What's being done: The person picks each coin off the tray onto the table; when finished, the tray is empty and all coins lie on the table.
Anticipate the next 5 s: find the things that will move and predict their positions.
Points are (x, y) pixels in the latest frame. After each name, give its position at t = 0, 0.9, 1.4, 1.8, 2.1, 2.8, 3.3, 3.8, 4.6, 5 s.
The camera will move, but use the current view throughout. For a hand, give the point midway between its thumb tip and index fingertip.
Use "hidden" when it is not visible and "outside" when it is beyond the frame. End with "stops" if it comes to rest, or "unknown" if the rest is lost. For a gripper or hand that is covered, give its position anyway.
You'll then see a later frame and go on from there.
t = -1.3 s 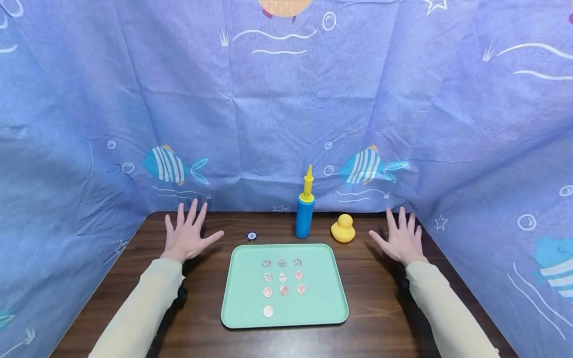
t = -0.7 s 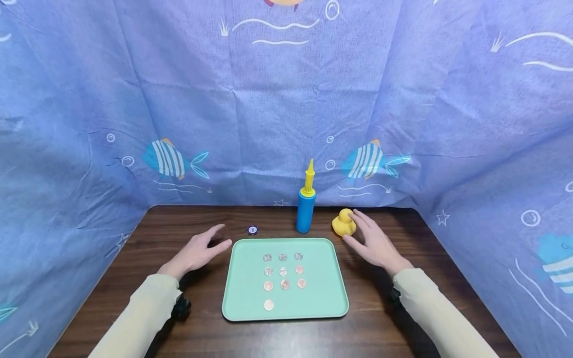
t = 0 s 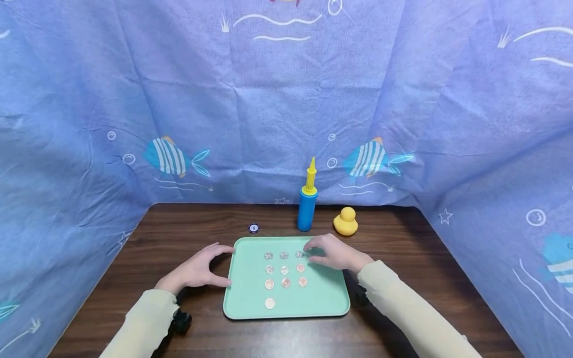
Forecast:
silver coin: (300, 255) (299, 255) (299, 256) (301, 255) (302, 256) (318, 252) (334, 246) (345, 249) stops
right hand: (306, 258) (296, 259) (298, 258) (299, 258) (302, 258) (318, 252) (333, 248) (347, 249) (346, 252) (342, 249)

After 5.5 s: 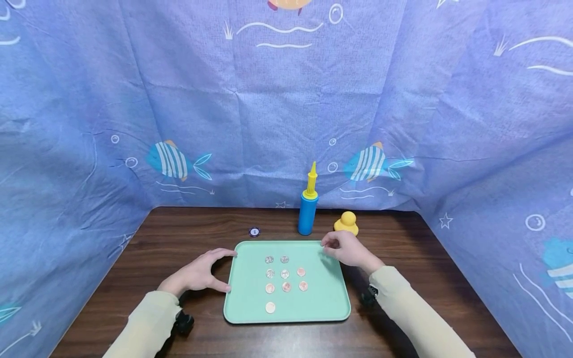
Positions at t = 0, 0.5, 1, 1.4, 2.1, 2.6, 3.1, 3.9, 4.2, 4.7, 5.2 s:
silver coin: (285, 260) (285, 260) (285, 260) (284, 259) (283, 261) (284, 260) (286, 259) (319, 247) (335, 244) (352, 245) (357, 252)
right hand: (324, 250) (304, 253) (285, 259) (281, 261) (282, 262) (283, 264) (284, 263) (317, 250) (333, 247) (351, 247) (356, 256)

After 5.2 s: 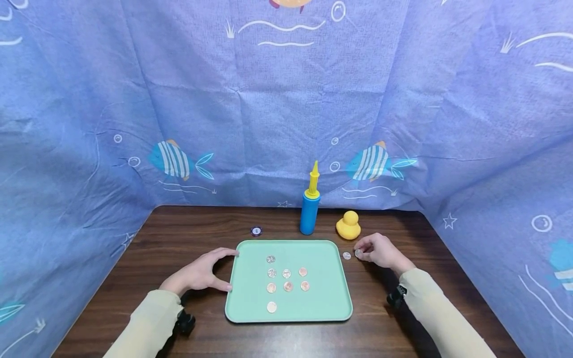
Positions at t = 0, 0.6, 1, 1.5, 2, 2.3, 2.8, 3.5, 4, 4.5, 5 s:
right hand: (358, 256) (358, 259) (357, 259) (357, 259) (339, 248) (314, 249) (281, 257) (266, 263) stops

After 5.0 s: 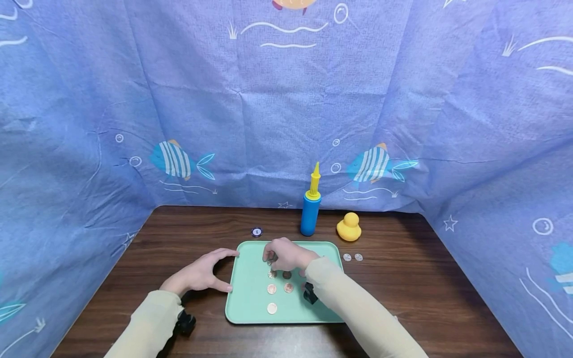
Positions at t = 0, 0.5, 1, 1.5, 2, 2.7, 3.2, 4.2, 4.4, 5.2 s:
silver coin: (269, 261) (270, 262) (271, 261) (275, 262) (289, 261) (319, 258) (347, 250) (368, 258) stops
right hand: (267, 267) (268, 267) (270, 266) (275, 264) (289, 262) (319, 259) (347, 250) (372, 260) stops

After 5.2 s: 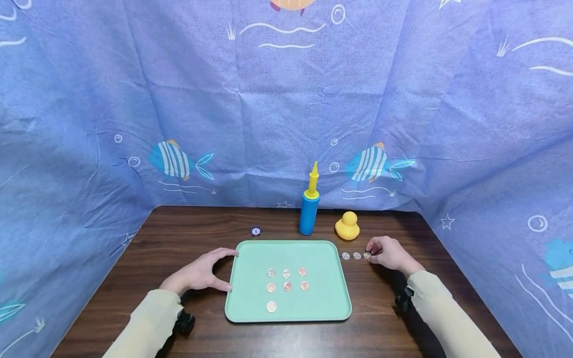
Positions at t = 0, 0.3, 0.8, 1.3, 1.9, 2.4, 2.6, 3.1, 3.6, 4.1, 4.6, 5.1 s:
right hand: (370, 259) (370, 260) (370, 260) (363, 254) (332, 257) (309, 269) (302, 273) stops

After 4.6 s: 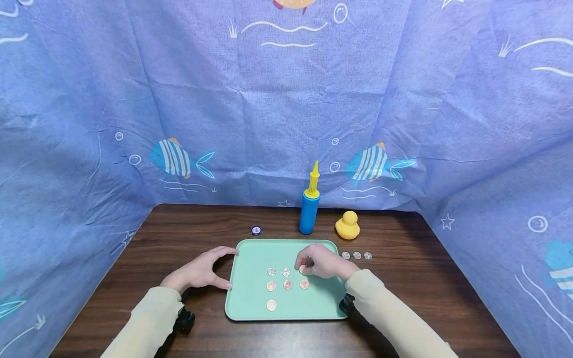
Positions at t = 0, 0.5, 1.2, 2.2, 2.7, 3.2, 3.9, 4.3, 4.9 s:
copper coin: (303, 268) (304, 268) (313, 264) (339, 257) (351, 263) (353, 268) (353, 267) (352, 268) (349, 266)
right hand: (301, 273) (303, 271) (310, 267) (337, 261) (349, 265) (353, 272) (353, 271) (351, 270) (349, 268)

